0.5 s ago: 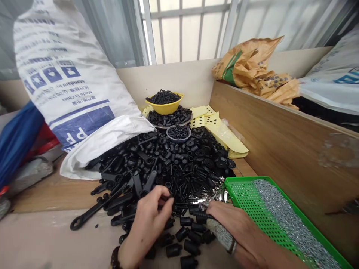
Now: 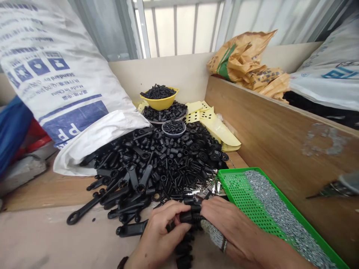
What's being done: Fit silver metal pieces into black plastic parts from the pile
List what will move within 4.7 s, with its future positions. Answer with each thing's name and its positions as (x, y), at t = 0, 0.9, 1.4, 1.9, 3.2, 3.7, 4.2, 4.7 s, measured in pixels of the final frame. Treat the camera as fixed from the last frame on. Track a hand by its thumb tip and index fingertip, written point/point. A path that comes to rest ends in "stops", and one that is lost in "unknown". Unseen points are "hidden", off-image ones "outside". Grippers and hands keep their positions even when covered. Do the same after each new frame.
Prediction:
black plastic cylindrical socket: (186, 217) (192, 232) (196, 236) (193, 240) (192, 238) (193, 253) (193, 253) (195, 251)
left hand: (186, 224)/(193, 213) (192, 231)/(195, 227) (192, 241)/(201, 237) (196, 244)/(200, 242) (192, 243)/(198, 240) (196, 257)/(199, 249) (195, 261)/(200, 252) (195, 255)/(199, 249)
right hand: (220, 235)/(201, 232) (221, 251)/(200, 246) (209, 243)/(204, 260) (212, 261)/(202, 259) (202, 243)/(206, 261) (214, 260)/(201, 259) (208, 260)/(194, 266) outside

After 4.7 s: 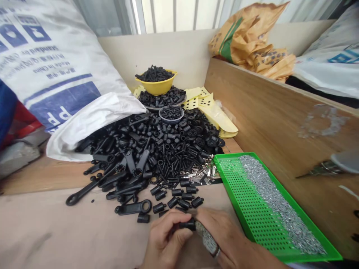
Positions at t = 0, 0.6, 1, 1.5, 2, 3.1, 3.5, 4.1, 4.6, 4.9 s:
black plastic cylindrical socket: (188, 224) (186, 205) (182, 189) (182, 194) hidden hidden hidden hidden hidden hidden
black plastic cylindrical socket: (144, 218) (144, 218) (144, 218) (144, 218) hidden (183, 211) (189, 218) (190, 220) (189, 221) (182, 215)
left hand: (187, 228)/(191, 222) (186, 208)/(190, 203) (181, 191)/(187, 190) (186, 195)/(188, 191) (151, 224)/(160, 220) (184, 212)/(184, 204) (188, 217)/(195, 215) (186, 226)/(196, 218) (185, 225)/(195, 220) (177, 219)/(185, 214)
right hand: (202, 238)/(195, 240) (200, 209)/(196, 219) (208, 181)/(200, 184) (199, 194)/(195, 193) (211, 220)/(204, 222) (206, 219)/(191, 219) (204, 225)/(198, 234) (200, 225)/(201, 238) (198, 234)/(198, 238) (191, 219)/(189, 231)

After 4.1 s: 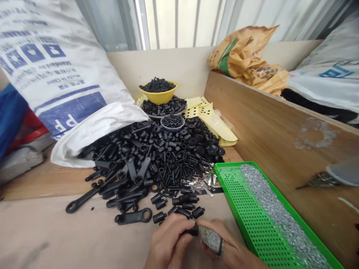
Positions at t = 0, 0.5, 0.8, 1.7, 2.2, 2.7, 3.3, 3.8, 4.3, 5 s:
black plastic cylindrical socket: (192, 230) (191, 232) (184, 225) hidden hidden hidden hidden hidden hidden hidden
thin black plastic pin: hidden hidden hidden hidden hidden (166, 177) (166, 178) (166, 175) (171, 172) (175, 172)
left hand: (188, 237)/(198, 228) (187, 236)/(197, 230) (179, 229)/(187, 224) (154, 201)/(158, 202) (153, 198)/(160, 194) (165, 180)/(168, 185) (168, 183)/(169, 191) (165, 172)/(167, 185) (142, 170)/(146, 169) (154, 169)/(162, 164)
right hand: (201, 237)/(203, 250) (200, 246)/(200, 250) (193, 229)/(190, 243) (176, 192)/(172, 193) (176, 185)/(170, 187) (166, 175)/(168, 177) (173, 177)/(168, 182) (183, 178)/(168, 175) (191, 181)/(173, 177) (192, 177)/(183, 180)

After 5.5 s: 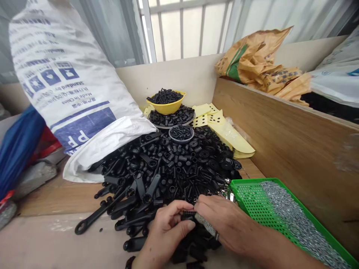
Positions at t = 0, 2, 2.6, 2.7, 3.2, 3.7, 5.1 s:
black plastic cylindrical socket: (186, 216) (245, 268) (190, 234) (185, 226) (175, 219) hidden hidden
left hand: (191, 222)/(192, 212) outside/(251, 257) (190, 239)/(198, 236) (185, 230)/(191, 227) (173, 221)/(179, 219) (162, 227)/(168, 229) (181, 206)/(182, 200)

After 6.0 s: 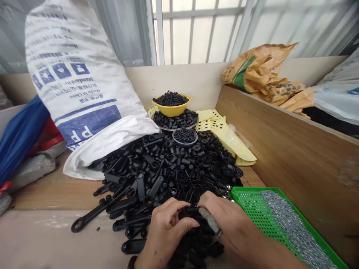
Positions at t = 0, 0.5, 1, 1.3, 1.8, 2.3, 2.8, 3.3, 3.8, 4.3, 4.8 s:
black plastic cylindrical socket: (189, 211) (189, 216) (191, 217) (192, 220) (192, 226) (197, 232) (201, 235) hidden hidden hidden hidden
black plastic cylindrical socket: hidden hidden hidden hidden hidden hidden hidden hidden hidden (173, 177) (193, 198)
left hand: (196, 219)/(194, 211) (191, 218)/(199, 210) (189, 220)/(199, 212) (190, 223)/(199, 217) (193, 227)/(202, 223) (197, 237)/(205, 230) (198, 237)/(207, 232) (193, 236)/(202, 233) (169, 190)/(174, 186) (171, 178)/(175, 173) (195, 198)/(194, 194)
right hand: (209, 215)/(201, 221) (204, 218)/(207, 231) (203, 224)/(207, 236) (203, 229)/(204, 241) (205, 238)/(202, 243) (208, 237)/(214, 251) (211, 238)/(215, 251) (203, 201)/(194, 202) (198, 199)/(191, 200) (200, 189)/(196, 188) (207, 205)/(200, 207)

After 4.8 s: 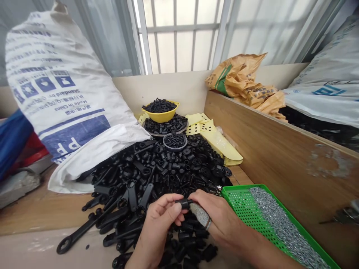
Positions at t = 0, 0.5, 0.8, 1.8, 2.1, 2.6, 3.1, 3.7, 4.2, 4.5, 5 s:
black plastic cylindrical socket: (183, 204) (187, 219) (187, 224) (165, 244) hidden hidden hidden hidden hidden hidden hidden
black plastic cylindrical socket: hidden hidden hidden hidden hidden hidden hidden hidden (159, 202) (175, 214) (178, 220)
thin black plastic pin: hidden hidden hidden hidden hidden (175, 206) (170, 195) (173, 184) (176, 200) hidden hidden
left hand: (183, 204)/(184, 199) (184, 222)/(193, 215) (182, 227)/(192, 221) (161, 258)/(168, 259) (165, 218)/(171, 213) (177, 209)/(180, 207) (168, 194)/(167, 194) (160, 207)/(167, 199) (159, 205)/(166, 201) (175, 217)/(182, 214) (179, 226)/(186, 219)
right hand: (197, 209)/(190, 213) (197, 226)/(203, 238) (196, 231)/(204, 244) (187, 212)/(178, 215) (190, 209)/(180, 212) (183, 209)/(178, 212) (180, 199)/(175, 205) (184, 191)/(178, 195) (194, 206)/(185, 210) (195, 216)/(187, 223) (192, 225)/(194, 238)

